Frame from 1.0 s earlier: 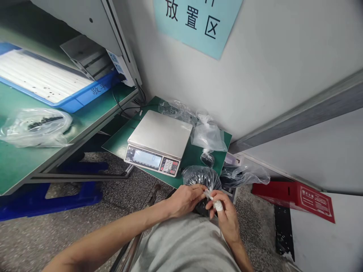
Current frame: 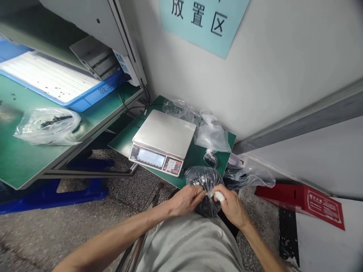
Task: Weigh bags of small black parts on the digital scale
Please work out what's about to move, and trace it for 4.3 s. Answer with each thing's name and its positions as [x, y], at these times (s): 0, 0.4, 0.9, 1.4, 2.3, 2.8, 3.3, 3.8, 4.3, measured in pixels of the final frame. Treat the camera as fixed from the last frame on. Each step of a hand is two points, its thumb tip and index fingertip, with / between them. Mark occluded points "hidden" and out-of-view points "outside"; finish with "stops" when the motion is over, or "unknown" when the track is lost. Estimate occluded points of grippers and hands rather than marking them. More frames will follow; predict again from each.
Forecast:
left hand: [207, 195]/[197, 202] [211, 209]/[204, 213] [210, 211]/[201, 212] [230, 204]/[216, 209] [213, 195]/[214, 197] [208, 192]/[209, 195] [210, 193]/[207, 193] [207, 194]/[207, 197] [207, 193]/[211, 193]
right hand: [221, 197]/[216, 198] [219, 195]/[217, 194] [219, 209]/[214, 210] [217, 198]/[210, 207] [213, 196]/[208, 199] [213, 197]/[212, 198] [210, 200]/[209, 193] [211, 204]/[209, 198] [213, 200]/[211, 195]

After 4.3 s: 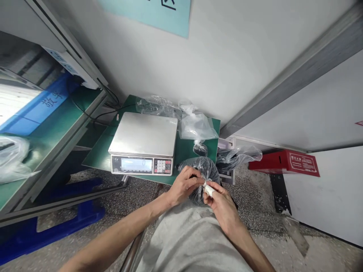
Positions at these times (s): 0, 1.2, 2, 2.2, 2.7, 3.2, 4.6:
right hand: [207, 189]/[205, 185] [206, 193]/[203, 186] [214, 193]/[204, 189] [215, 193]/[205, 188] [209, 189]/[204, 189] [213, 191]/[204, 189] [210, 188]/[207, 189]

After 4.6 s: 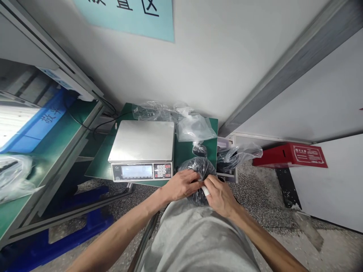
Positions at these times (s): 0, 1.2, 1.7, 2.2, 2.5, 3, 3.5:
large knotted clear bag of black parts: [197, 180] [203, 177] [153, 128] [136, 132] [140, 132] stops
left hand: [201, 186]/[203, 185] [199, 201]/[188, 167] [133, 153]/[122, 119] [114, 149]/[112, 124] [96, 154]/[93, 127] [98, 182]/[105, 182] [100, 185]/[105, 183]
right hand: [211, 190]/[207, 192] [212, 184]/[214, 164] [166, 146]/[168, 115] [147, 145]/[152, 122] [153, 145]/[163, 120] [197, 175]/[198, 171] [205, 190]/[204, 184]

